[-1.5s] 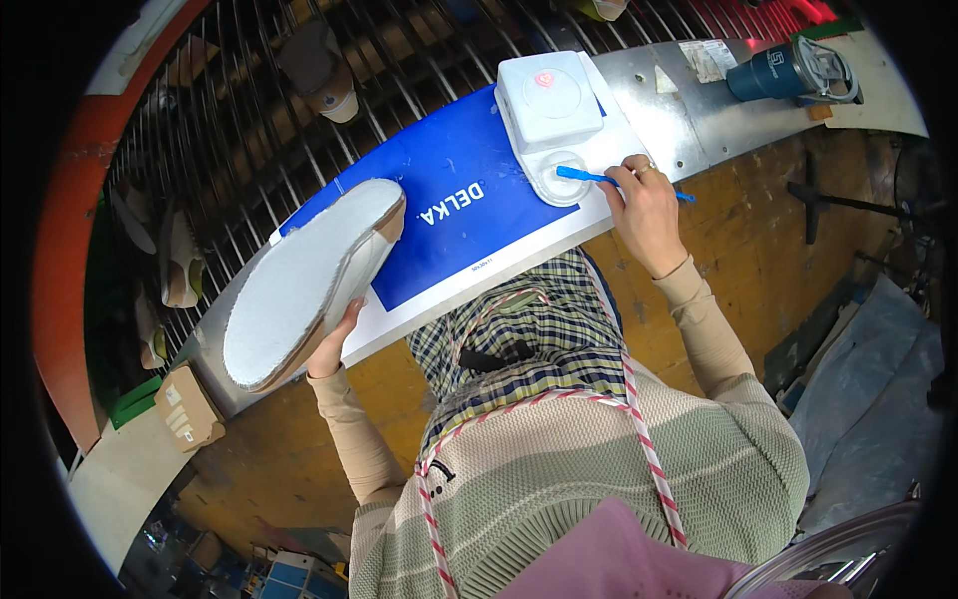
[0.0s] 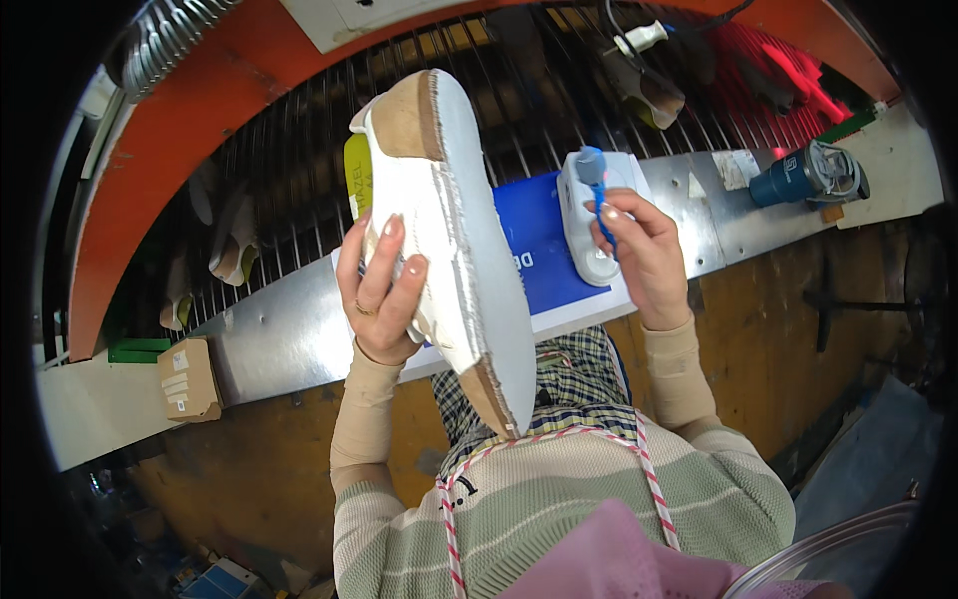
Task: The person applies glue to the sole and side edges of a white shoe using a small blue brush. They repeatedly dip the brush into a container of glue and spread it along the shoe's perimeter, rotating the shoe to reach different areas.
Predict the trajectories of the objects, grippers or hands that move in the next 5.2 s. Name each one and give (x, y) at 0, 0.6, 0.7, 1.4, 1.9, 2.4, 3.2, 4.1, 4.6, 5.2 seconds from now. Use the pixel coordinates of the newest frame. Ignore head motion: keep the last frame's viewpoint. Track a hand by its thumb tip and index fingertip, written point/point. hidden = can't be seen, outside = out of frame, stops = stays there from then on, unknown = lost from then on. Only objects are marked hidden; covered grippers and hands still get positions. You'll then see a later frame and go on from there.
white and tan sneaker on a green last: (442, 247) (448, 252) (446, 253) (444, 256) (460, 257) (429, 232) (446, 243) (435, 243) (445, 239) (430, 231)
small blue glue brush: (599, 195) (535, 99) (535, 80) (542, 176) (534, 103) (533, 217) (538, 145) (557, 225) (542, 198) (547, 226)
left hand: (438, 276)/(419, 253) (455, 294)/(466, 291) (455, 294)/(467, 294) (456, 297)/(459, 295) (464, 295)/(450, 287) (440, 255)/(438, 237) (453, 279)/(464, 269) (443, 263)/(440, 248) (449, 255)/(436, 230) (426, 248)/(438, 227)
right hand: (605, 217)/(592, 211) (557, 126)/(563, 106) (561, 104)/(567, 85) (568, 174)/(570, 143) (543, 161)/(545, 143) (540, 249)/(543, 233) (570, 167)/(586, 145) (570, 241)/(575, 211) (547, 243)/(552, 228) (563, 249)/(569, 225)

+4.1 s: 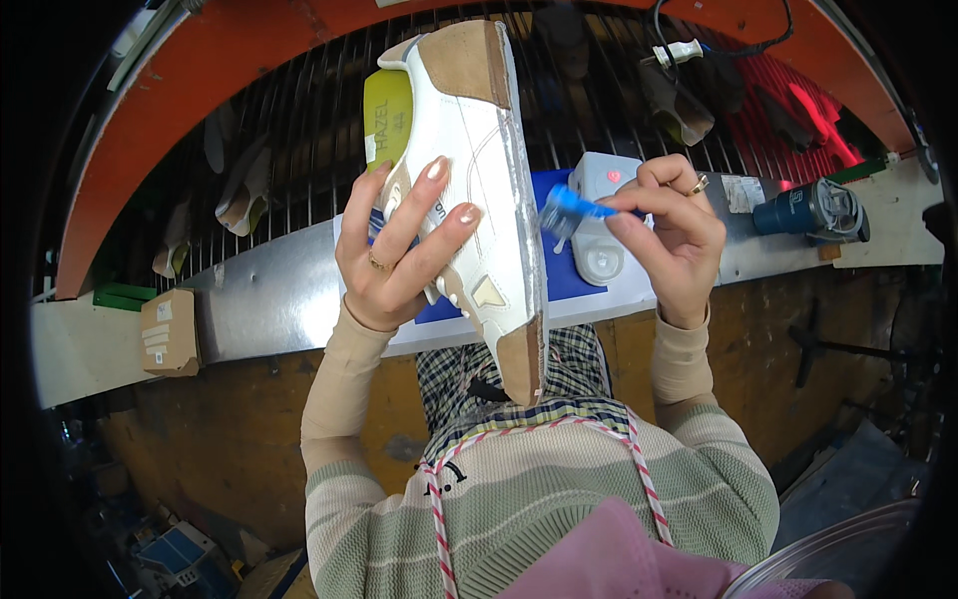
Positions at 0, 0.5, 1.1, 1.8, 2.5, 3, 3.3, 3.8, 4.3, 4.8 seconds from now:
white and tan sneaker on a green last: (467, 207) (478, 204) (464, 195) (457, 201) (456, 194) (439, 198) (443, 209) (441, 212) (443, 226) (440, 221)
small blue glue brush: (587, 208) (570, 185) (576, 208) (578, 231) (572, 277) (541, 225) (531, 188) (543, 247) (549, 258) (520, 238)
left hand: (468, 230)/(477, 210) (477, 223)/(476, 191) (454, 212)/(476, 190) (447, 212)/(465, 186) (436, 192)/(431, 129) (419, 202)/(417, 141) (419, 211)/(424, 157) (409, 215)/(413, 148) (416, 252)/(414, 166) (407, 251)/(404, 166)
right hand: (596, 225)/(606, 197) (568, 228)/(574, 215) (587, 233)/(596, 211) (596, 239)/(605, 211) (580, 300)/(587, 275) (560, 248)/(572, 226) (554, 207)/(565, 189) (560, 257)/(567, 229) (552, 257)/(563, 222) (511, 252)/(525, 224)

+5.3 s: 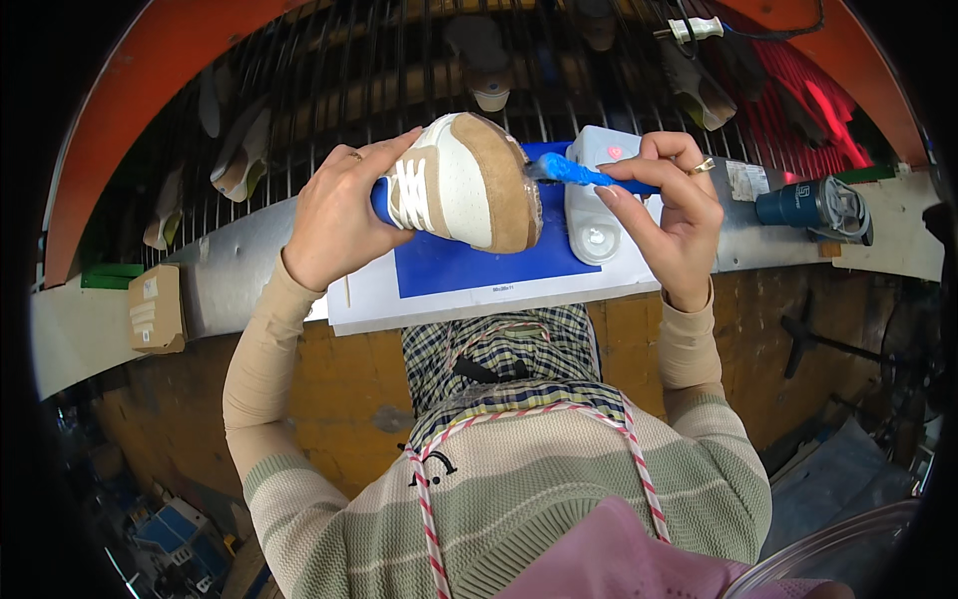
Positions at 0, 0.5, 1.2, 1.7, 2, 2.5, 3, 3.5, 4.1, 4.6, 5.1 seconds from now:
white and tan sneaker on a green last: (464, 183) (459, 199) (449, 223) (416, 199) (385, 193) (440, 212) (475, 211) (478, 215) (471, 215) (465, 207) (470, 197)
small blue glue brush: (584, 175) (581, 210) (570, 242) (627, 252) (618, 250) (584, 221) (548, 141) (560, 85) (562, 123) (552, 186) (539, 36)
left hand: (409, 221)/(422, 135) (404, 248)/(423, 164) (410, 287)/(430, 217) (424, 268)/(374, 177) (396, 242)/(336, 171) (403, 228)/(405, 187) (450, 261)/(442, 172) (462, 292)/(444, 182) (445, 297)/(438, 178) (431, 278)/(434, 167) (413, 246)/(431, 179)
right hand: (599, 194)/(609, 171) (593, 216)/(604, 181) (587, 239)/(596, 208) (627, 256)/(635, 254) (615, 256)/(623, 256) (596, 226)/(585, 230) (554, 165)/(572, 141) (590, 114)/(604, 91) (597, 134)/(609, 103) (582, 179)/(590, 146) (557, 85)/(564, 69)

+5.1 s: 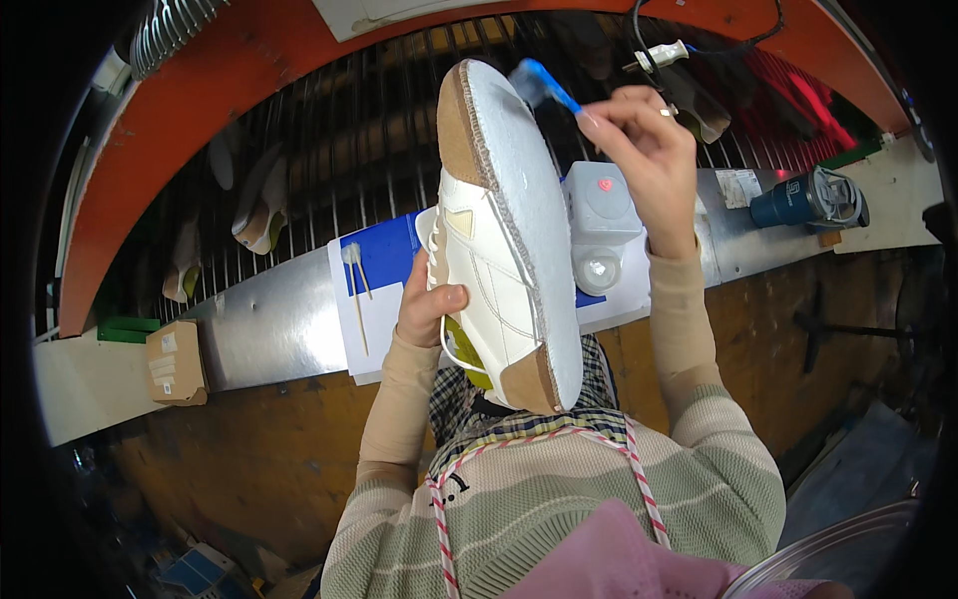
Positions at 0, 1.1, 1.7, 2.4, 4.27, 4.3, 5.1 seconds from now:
white and tan sneaker on a green last: (503, 243) (487, 262) (491, 265) (481, 269) (441, 272) (441, 272) (422, 272)
small blue glue brush: (557, 91) (557, 210) (547, 161) (566, 260) (554, 294) (561, 292) (616, 271)
left hand: (457, 292)/(461, 227) (451, 278)/(444, 223) (458, 297)/(445, 232) (428, 292)/(438, 234) (387, 279)/(396, 226) (384, 279)/(393, 228) (357, 262)/(400, 242)
right hand: (578, 137)/(581, 121) (570, 232)/(580, 210) (576, 181)/(588, 156) (578, 254)/(581, 227) (581, 299)/(582, 277) (586, 295)/(588, 275) (628, 287)/(634, 289)

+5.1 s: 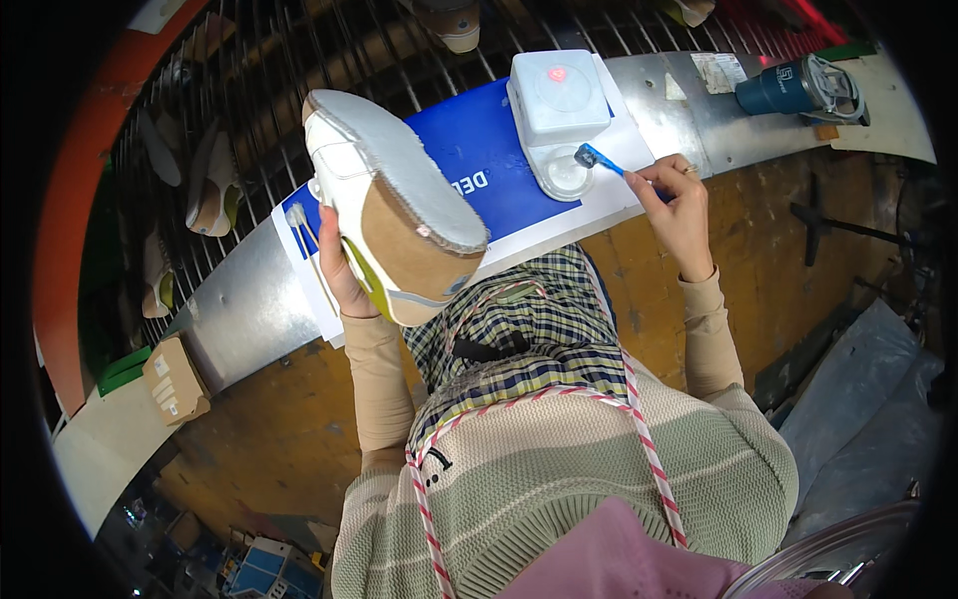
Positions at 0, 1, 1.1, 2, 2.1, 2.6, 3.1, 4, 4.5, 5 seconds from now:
white and tan sneaker on a green last: (392, 202) (382, 225) (381, 229) (384, 255) (388, 262) (414, 284) (466, 301) (465, 301) (343, 245) (328, 255)
small blue glue brush: (609, 165) (517, 176) (507, 169) (523, 215) (515, 222) (455, 237) (405, 297) (447, 301) (393, 45) (401, 87)
left hand: (317, 210)/(361, 176) (337, 208)/(366, 166) (336, 214)/(365, 171) (333, 213)/(378, 177) (338, 216)/(392, 182) (405, 231)/(471, 208) (451, 275)/(517, 279) (469, 298)/(524, 282) (330, 216)/(391, 171) (315, 252)/(361, 195)
right hand: (626, 180)/(632, 182) (549, 190)/(554, 165) (540, 183)/(547, 156) (556, 209)/(550, 170) (552, 208)/(546, 168) (491, 201)/(457, 159) (429, 246)/(383, 225) (493, 260)/(424, 209) (431, 74)/(441, 52) (440, 101)/(451, 71)

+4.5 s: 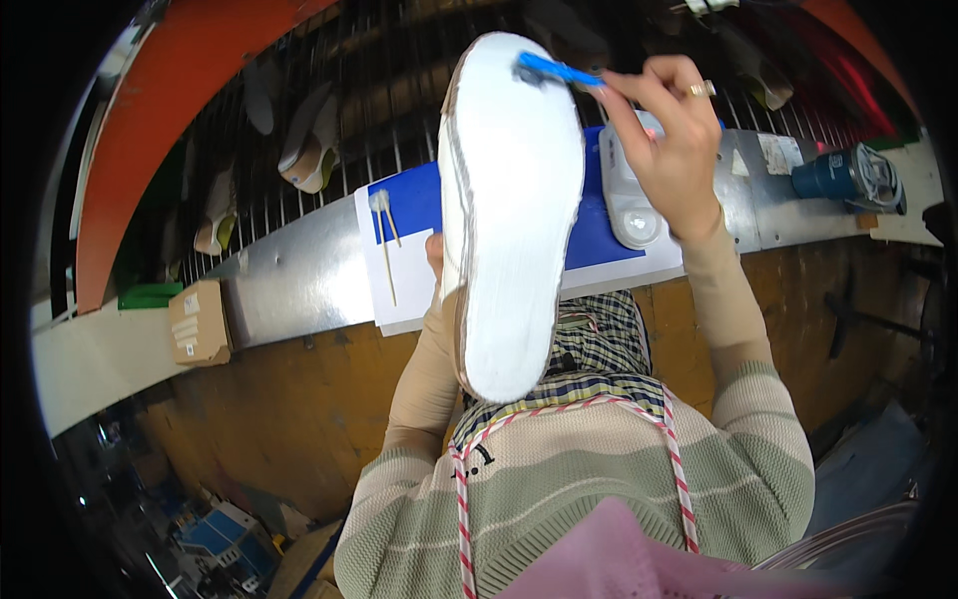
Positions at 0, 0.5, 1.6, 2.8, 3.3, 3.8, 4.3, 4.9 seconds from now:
white and tan sneaker on a green last: (509, 213) (498, 215) (434, 85) (369, 43) stops
small blue glue brush: (572, 75) (566, 109) (599, 75) (600, 85) (584, 119) (524, 177) (640, 210) (670, 231)
white and tan sneaker with blue tongue: (310, 142) (310, 142) (310, 142) (315, 149) (270, 230) (350, 236) (475, 274) (373, 213)
left hand: (446, 201)/(504, 181) (427, 228)/(482, 191) (428, 127)/(435, 105) (322, 139)/(305, 130) (252, 248)/(284, 178) (338, 330)/(394, 139) (439, 289)/(471, 248) (300, 309)/(330, 226)
right hand: (595, 108)/(608, 94) (594, 130)/(607, 111) (614, 89)/(619, 94) (605, 99)/(618, 99) (581, 121)/(582, 120) (522, 215)/(477, 217) (621, 197)/(577, 219) (674, 240)/(678, 230)

